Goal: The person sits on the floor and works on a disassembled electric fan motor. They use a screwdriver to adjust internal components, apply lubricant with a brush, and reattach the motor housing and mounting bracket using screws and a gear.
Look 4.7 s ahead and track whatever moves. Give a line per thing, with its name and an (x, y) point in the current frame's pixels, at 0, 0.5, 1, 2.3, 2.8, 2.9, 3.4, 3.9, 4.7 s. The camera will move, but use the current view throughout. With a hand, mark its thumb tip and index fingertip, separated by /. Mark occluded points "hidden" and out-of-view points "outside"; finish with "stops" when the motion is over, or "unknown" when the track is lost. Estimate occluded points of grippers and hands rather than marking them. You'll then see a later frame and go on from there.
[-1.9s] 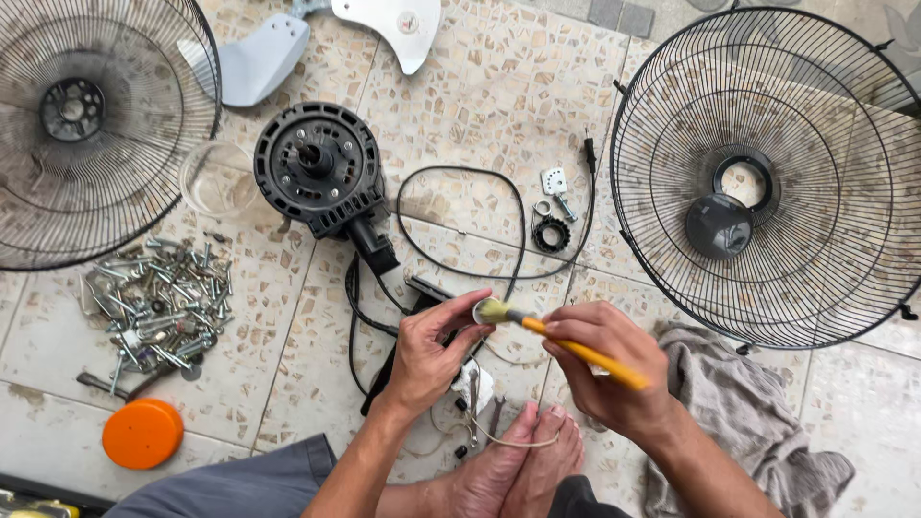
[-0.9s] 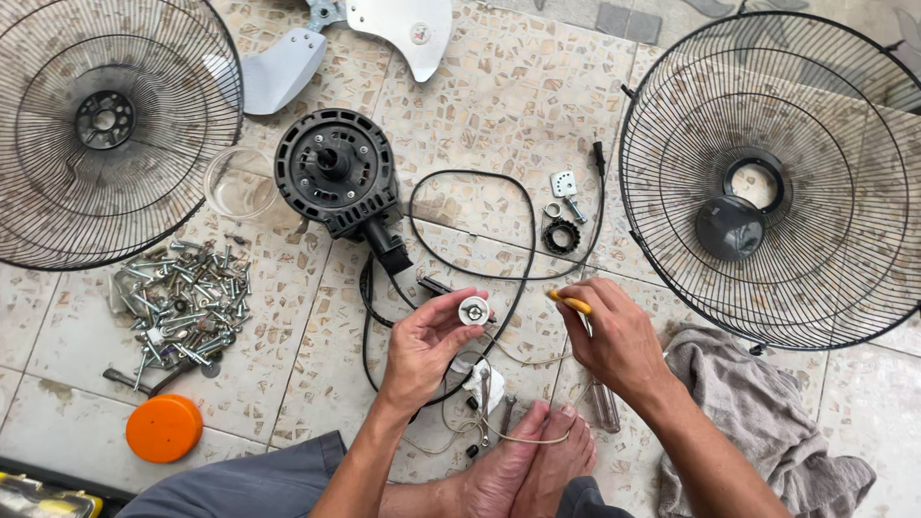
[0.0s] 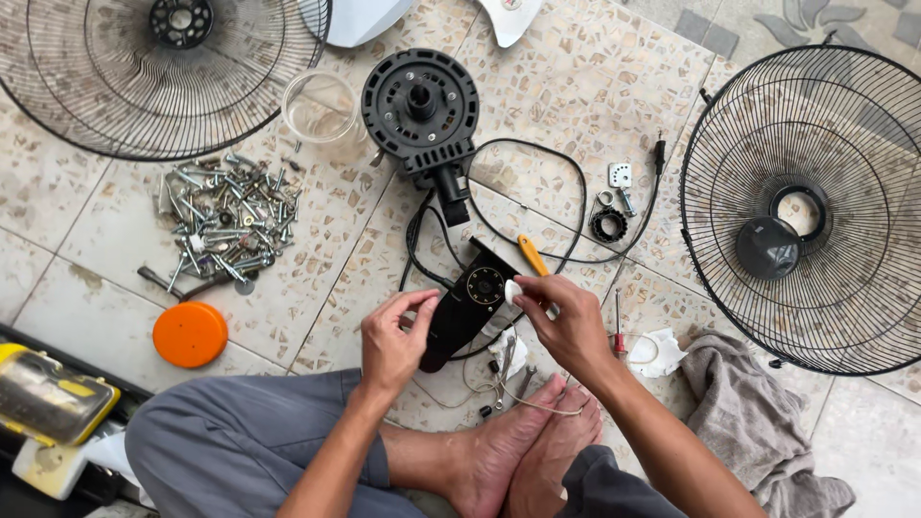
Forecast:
small white control knob: (512, 291) (505, 283) (496, 278) stops
left hand: (434, 304)/(436, 293) (447, 323)/(435, 301) (465, 341)/(442, 297) (473, 339)/(451, 297) stops
right hand: (517, 300)/(517, 279) (511, 290)/(511, 273) (503, 284)/(505, 272) (511, 279)/(488, 271) (502, 281)/(510, 275) (496, 282)/(503, 274) (491, 279)/(506, 282) (512, 282)/(517, 284) (506, 295)/(498, 289)

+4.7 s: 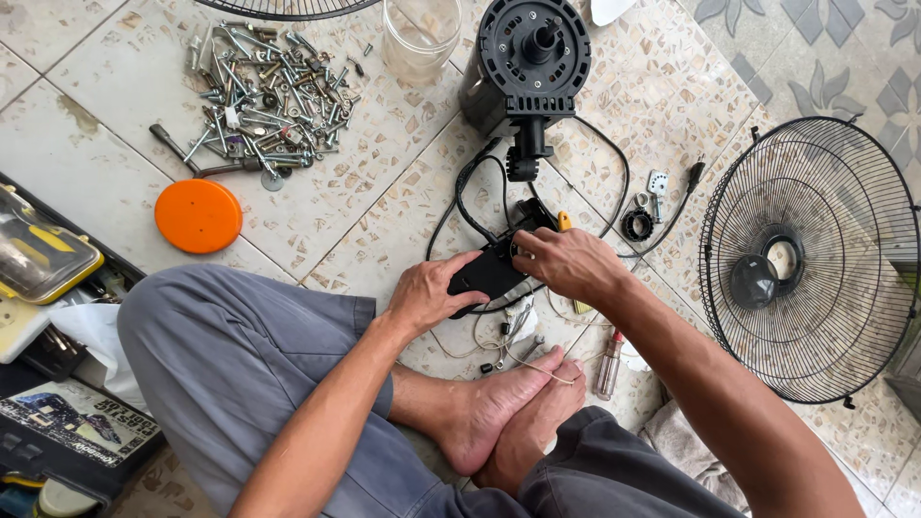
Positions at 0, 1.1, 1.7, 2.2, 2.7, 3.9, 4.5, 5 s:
small white control knob: (522, 252) (526, 253) (522, 251) (520, 246) (522, 245) hidden (485, 264) (514, 277)
black metal mounting bracket with dial: (494, 268) (495, 267) (495, 263) (493, 260) (490, 258) (471, 262) (464, 234) (485, 253)
left hand: (487, 300)/(476, 253) (487, 302)/(477, 255) (484, 300)/(472, 254) (484, 295)/(473, 250) (483, 292)/(470, 250) (487, 288)/(462, 227) (492, 291)/(501, 264) (520, 317)/(518, 296)
right hand: (530, 268)/(522, 260) (545, 252)/(537, 249) (522, 258)/(540, 250) (521, 244)/(538, 258) (524, 256)/(547, 261) (513, 302)/(499, 312) (557, 301)/(525, 290) (539, 309)/(528, 297)

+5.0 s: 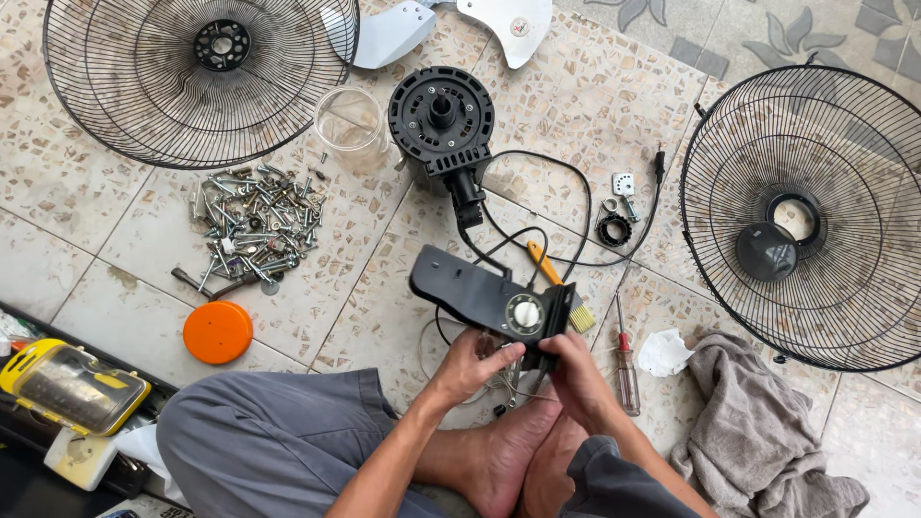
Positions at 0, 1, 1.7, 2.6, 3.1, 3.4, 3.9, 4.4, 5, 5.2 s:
small white control knob: (525, 312) (557, 294) (512, 332) hidden hidden (481, 310) (487, 321) stops
black metal mounting bracket with dial: (489, 299) (540, 303) (491, 333) (492, 317) (484, 311) (474, 314) (486, 319) stops
black fan motor: (440, 124) (440, 124) (440, 124) (440, 124) (440, 124) (440, 124) (440, 124) (450, 144) (467, 140) (463, 138)
metal coil spring: (609, 204) (609, 204) (609, 204) (609, 204) (609, 204) (606, 206) (602, 209) (543, 220) (553, 192) (555, 190)
beige pull cord: (507, 384) (464, 445) (453, 434) stops
left hand: (519, 349)/(519, 330) (415, 469)/(399, 451) (476, 297)/(461, 274) (487, 300)/(459, 261) (488, 338)/(467, 280) (475, 346)/(456, 283) (426, 263)/(415, 244) (455, 238)/(451, 237) (458, 243)/(469, 237) (454, 243)/(466, 240)
right hand: (546, 337)/(539, 328) (583, 304)/(533, 314) (530, 335)/(473, 363) (493, 369)/(515, 316) (513, 351)/(522, 312) (592, 235)/(594, 226) (588, 223)/(590, 212) (521, 243)/(520, 235) (524, 231)/(532, 199) (526, 232)/(529, 203)

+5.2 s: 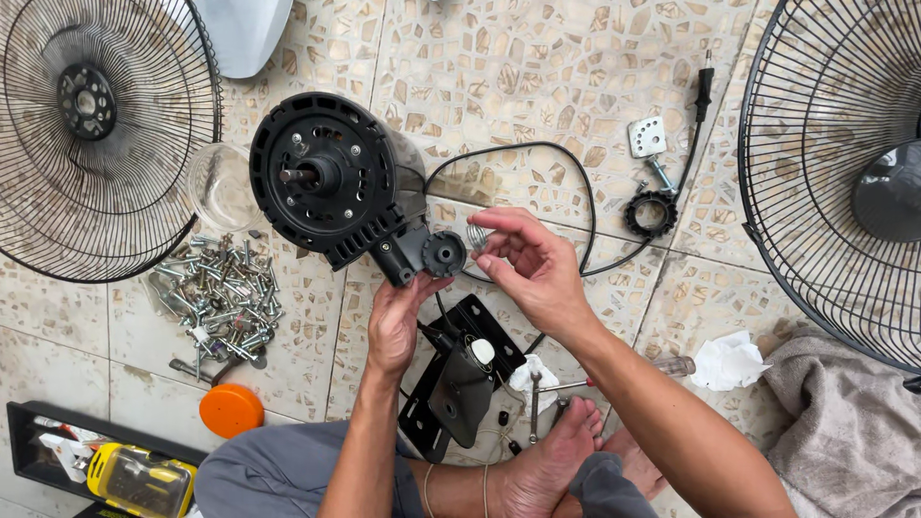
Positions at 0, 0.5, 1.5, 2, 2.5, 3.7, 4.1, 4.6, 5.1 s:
metal coil spring: (478, 236) (445, 253) (437, 259) (434, 259) (442, 260) stops
right hand: (480, 263)/(474, 220) (471, 239)/(469, 219) (466, 279)/(462, 259) (469, 257)/(464, 244) (483, 261)/(473, 242) (478, 254)/(473, 239) (481, 246)/(479, 232) (485, 265)/(480, 261) (485, 241)/(477, 234)

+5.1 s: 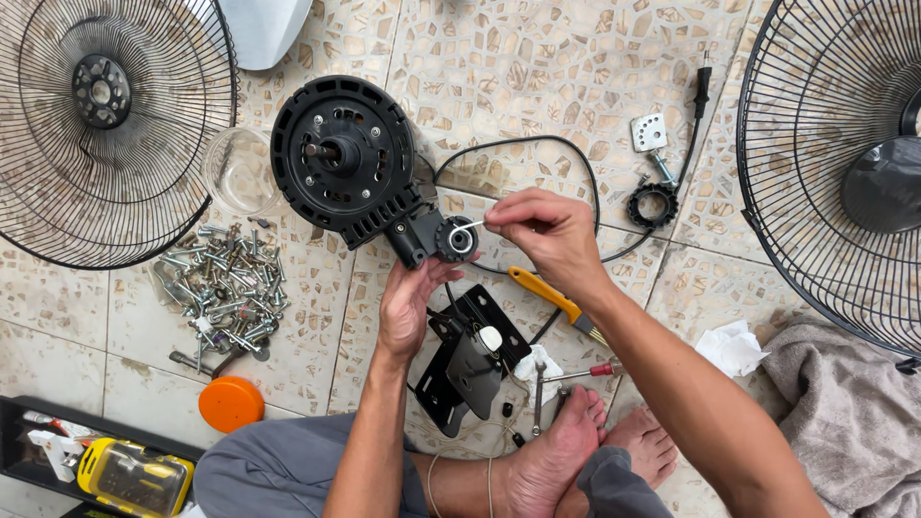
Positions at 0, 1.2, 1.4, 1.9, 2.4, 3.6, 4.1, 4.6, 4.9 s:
small white control knob: (491, 337) (491, 337) (491, 337) (491, 337) (491, 337) hidden hidden hidden (521, 404)
black metal mounting bracket with dial: (471, 363) (471, 363) (471, 363) (471, 363) (471, 363) (463, 377) (487, 410) (504, 416) (498, 416)
black fan motor: (347, 161) (349, 156) (352, 156) (355, 158) (359, 157) (355, 143) (355, 146) (363, 177) (366, 178)
metal coil spring: (460, 239) (458, 236) (457, 237) (448, 248) (452, 244) (423, 252) (406, 256) stops
left hand: (422, 259)/(445, 235) (441, 246)/(443, 208) (411, 268)/(435, 214) (395, 258)/(443, 232) (421, 249)/(446, 221) (394, 255)/(429, 232) (365, 239)/(417, 240) (356, 242)/(422, 254) (365, 239)/(422, 248)
right hand: (498, 228)/(492, 220) (489, 234)/(477, 221) (468, 266)/(464, 227) (457, 277)/(454, 238) (457, 272)/(457, 234) (481, 400)/(443, 329) (477, 431)/(475, 321) (494, 404)/(498, 326) (490, 410)/(493, 340)

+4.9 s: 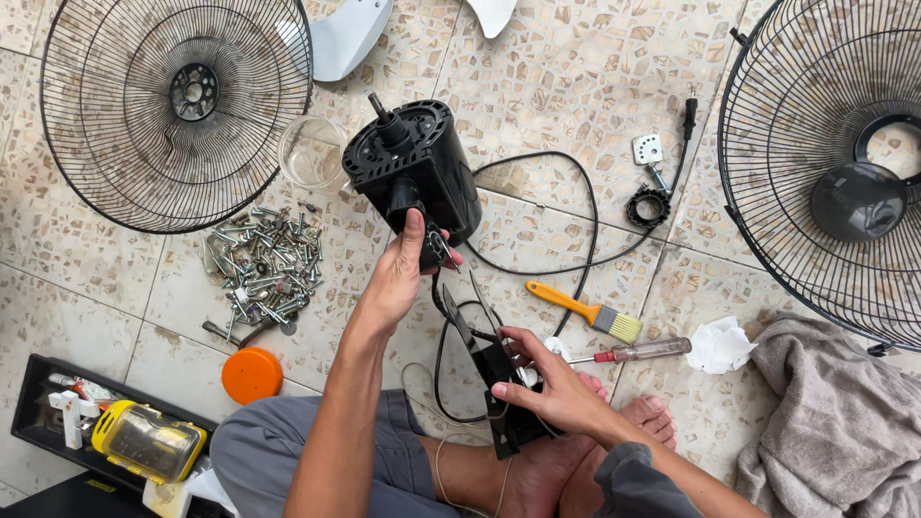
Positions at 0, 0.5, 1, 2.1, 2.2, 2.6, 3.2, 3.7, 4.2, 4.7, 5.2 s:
small white control knob: (528, 376) (500, 378) (471, 380) hidden hidden hidden hidden hidden hidden hidden hidden
black metal mounting bracket with dial: (508, 384) (473, 386) (456, 377) stops
black fan motor: (412, 170) (419, 170) (398, 170) (371, 178) (366, 181) (366, 190) (370, 177) (374, 180) (372, 170) (364, 189) (376, 188)
metal coil spring: (437, 245) (444, 243) (433, 248) hidden hidden hidden hidden hidden hidden hidden (405, 216)
left hand: (408, 215)/(446, 240) (422, 220)/(451, 239) (411, 225)/(445, 226) (416, 191)/(434, 181) (402, 187)/(426, 176) (401, 174)/(422, 161) (417, 165)/(433, 155) (429, 175)/(446, 175) (425, 172)/(423, 141) (368, 214)/(407, 181) (341, 209)/(404, 186)
right hand: (495, 391)/(499, 333) (486, 422)/(469, 351) (544, 222)/(542, 199) (356, 198)/(356, 193) (346, 197)/(345, 192) (342, 200)/(348, 201) (356, 196)/(368, 196) (370, 199)/(377, 196) (372, 217)/(378, 211) (389, 176)/(356, 188) (570, 272)/(533, 236)

